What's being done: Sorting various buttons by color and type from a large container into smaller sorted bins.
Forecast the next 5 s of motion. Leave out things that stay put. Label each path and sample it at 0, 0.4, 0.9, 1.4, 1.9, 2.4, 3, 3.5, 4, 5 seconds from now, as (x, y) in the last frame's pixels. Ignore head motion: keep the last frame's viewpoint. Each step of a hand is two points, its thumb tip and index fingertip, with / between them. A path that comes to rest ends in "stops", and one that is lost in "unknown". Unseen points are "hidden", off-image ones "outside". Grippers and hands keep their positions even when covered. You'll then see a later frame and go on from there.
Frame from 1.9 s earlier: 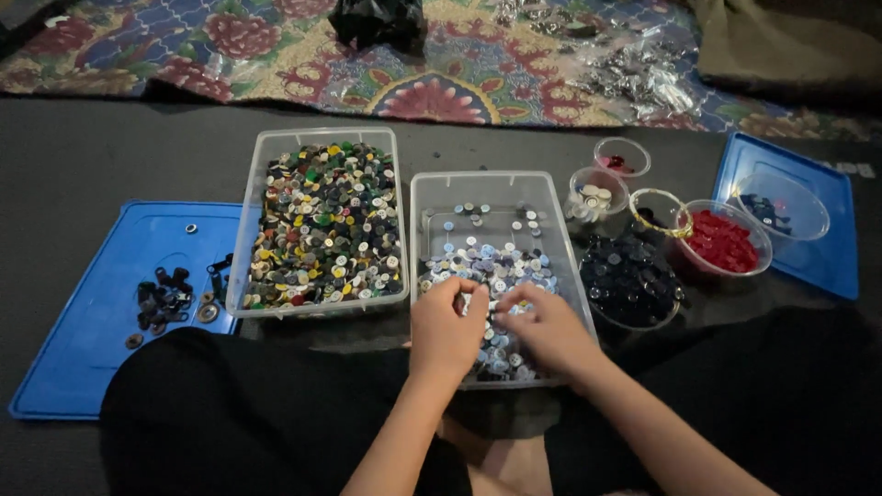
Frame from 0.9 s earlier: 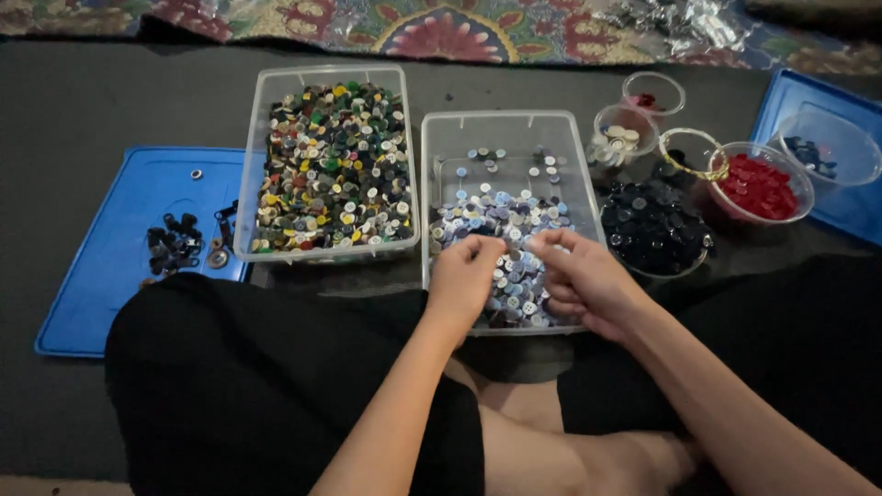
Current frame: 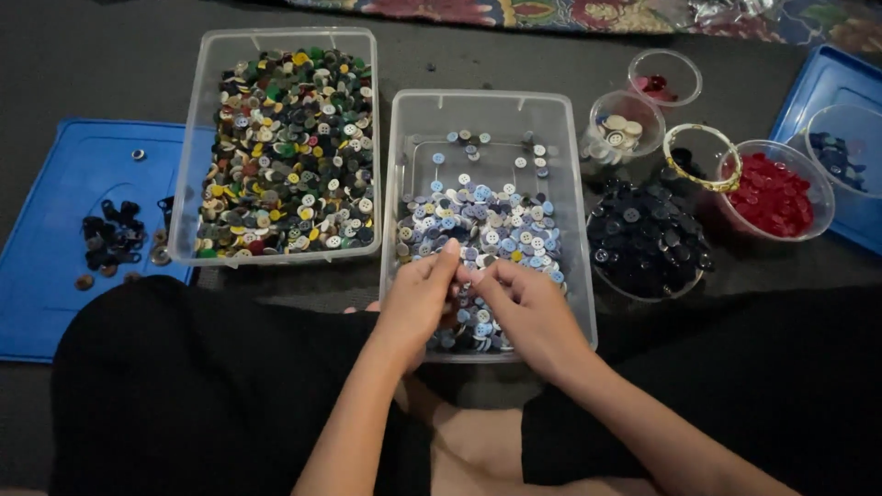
left hand: (456, 242)/(471, 281) (453, 248)/(477, 273) (452, 293)/(458, 299) (459, 302)/(452, 306) (470, 257)/(475, 265) (464, 248)/(466, 283) (469, 256)/(477, 260) (463, 263)/(479, 264) (448, 257)/(468, 277) (512, 318)/(521, 253)
right hand: (476, 275)/(467, 299) (480, 274)/(475, 301) (471, 310)/(486, 312) (483, 297)/(488, 306) (520, 264)/(501, 257) (488, 280)/(490, 262) (514, 270)/(514, 252) (497, 238)/(491, 234) (508, 240)/(507, 265) (517, 227)/(501, 246)

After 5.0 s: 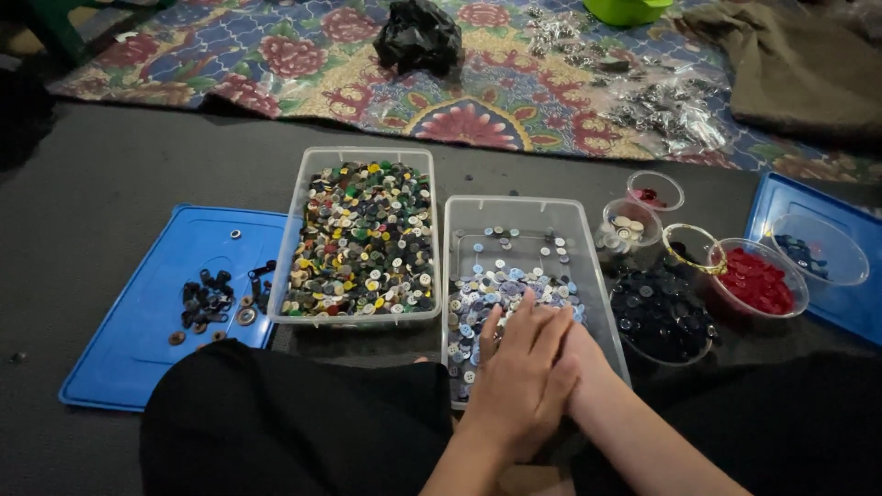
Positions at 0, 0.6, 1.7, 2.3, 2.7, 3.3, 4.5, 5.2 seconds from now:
small black button: hidden hidden hidden hidden hidden hidden (565, 321) (535, 336)
small black button: hidden hidden hidden hidden (507, 316) (515, 347) hidden hidden
left hand: (571, 361)/(568, 310) (610, 392)/(625, 324) (548, 358)/(568, 340) (528, 337)/(525, 328) (516, 383)/(510, 341) (518, 355)/(522, 353) (525, 331)/(512, 314) (522, 320)/(516, 313)
right hand: (550, 295)/(537, 312) (598, 274)/(581, 300) (692, 267)/(693, 284) (696, 272)/(687, 276) (698, 277)/(692, 269) (694, 288)/(695, 274) (574, 335)/(573, 328) (542, 348)/(539, 336)

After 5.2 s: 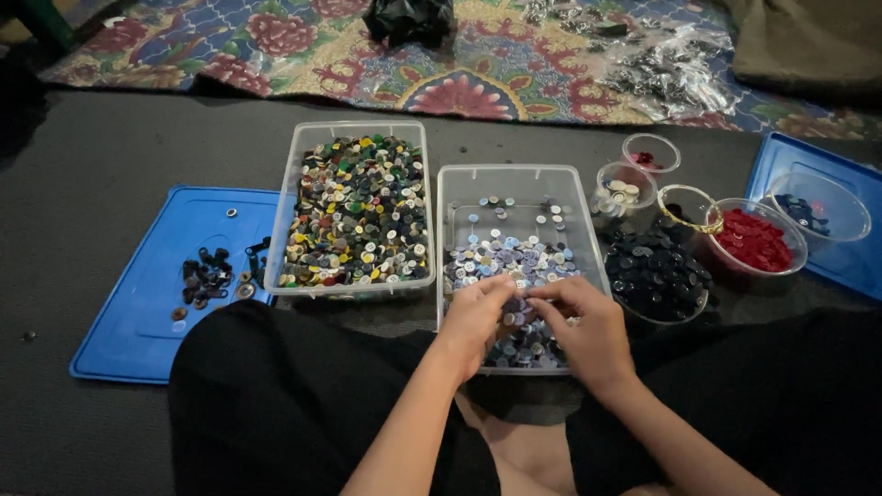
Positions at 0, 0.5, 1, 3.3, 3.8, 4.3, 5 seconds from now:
left hand: (512, 281)/(508, 277) (501, 279)/(520, 278) (526, 289)/(532, 292) (518, 309)/(515, 304) (516, 306)/(513, 296) (501, 314)/(507, 298) (493, 307)/(503, 291)
right hand: (530, 306)/(527, 294) (544, 298)/(544, 284) (533, 306)/(526, 292) unknown

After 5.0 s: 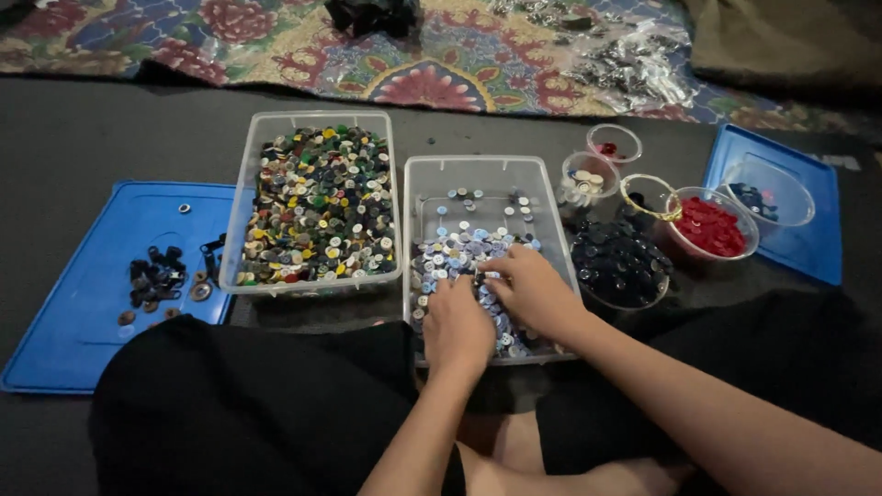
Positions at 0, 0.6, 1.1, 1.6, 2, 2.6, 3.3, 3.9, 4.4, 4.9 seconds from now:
left hand: (463, 307)/(473, 290) (466, 310)/(471, 297) (483, 278)/(491, 293) (480, 279)/(493, 294) (482, 292)/(488, 288) (480, 319)/(491, 314) (504, 315)/(496, 318) (508, 301)/(508, 302) (461, 288)/(476, 276) (496, 329)/(493, 296)
right hand: (491, 287)/(487, 278) (489, 283)/(492, 283) (511, 272)/(506, 267) (496, 286)/(492, 268) (554, 253)/(559, 246) (535, 340)/(533, 336) (533, 311)/(523, 306) (524, 308)/(521, 290) (571, 268)/(575, 263) (609, 243)/(627, 224)

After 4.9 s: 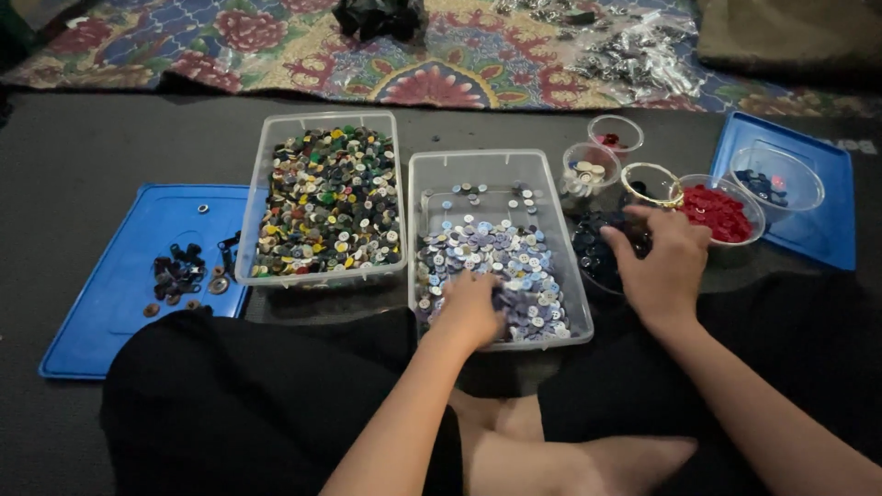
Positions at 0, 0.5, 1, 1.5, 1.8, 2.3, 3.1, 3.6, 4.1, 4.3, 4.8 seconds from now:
left hand: (500, 317)/(497, 285) (491, 317)/(476, 299) (471, 290)/(466, 266) (476, 304)/(478, 256) (493, 270)/(478, 264) (488, 276)/(479, 280) (488, 264)/(485, 276) (481, 271)/(481, 253) (489, 277)/(481, 273) (486, 275)/(480, 275) (498, 268)/(505, 285)
right hand: (609, 229)/(627, 210) (501, 322)/(521, 291) (539, 278)/(514, 259) (503, 293)/(501, 279) (506, 288)/(508, 285) (514, 297)/(511, 288) (518, 299)/(521, 296) (526, 275)/(528, 274) (524, 282)/(522, 271) (525, 278)/(519, 269) (526, 274)/(519, 262)

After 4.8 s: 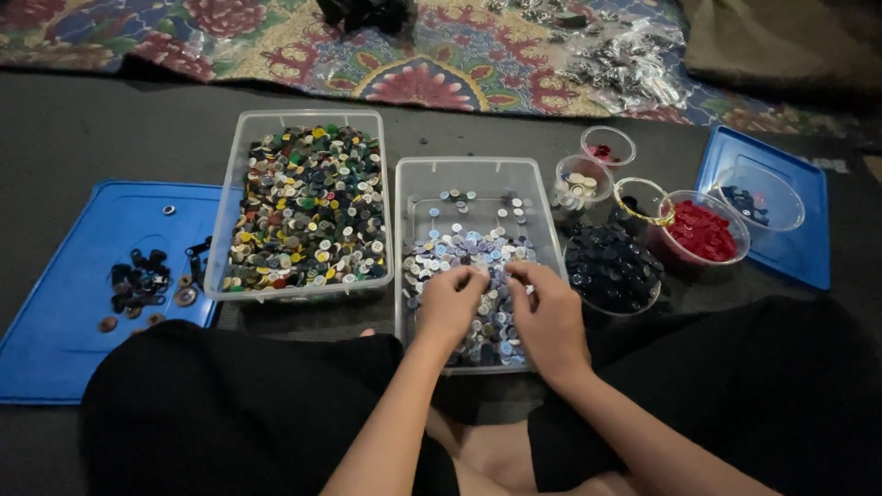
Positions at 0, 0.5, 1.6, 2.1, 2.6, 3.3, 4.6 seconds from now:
small dark blue button: (507, 276) (514, 276) (518, 275) (532, 272) hidden hidden hidden
left hand: (483, 274)/(489, 291) (469, 275)/(478, 268) (504, 277)/(508, 276) (487, 278)/(500, 274) (487, 312)/(495, 295) (463, 315)/(457, 307) (464, 282)/(464, 281)
right hand: (511, 283)/(504, 269) (516, 284)/(515, 279) (521, 290)/(523, 284) (539, 283)/(538, 276) (628, 252)/(628, 242) (509, 317)/(516, 284) (523, 298)/(526, 306)

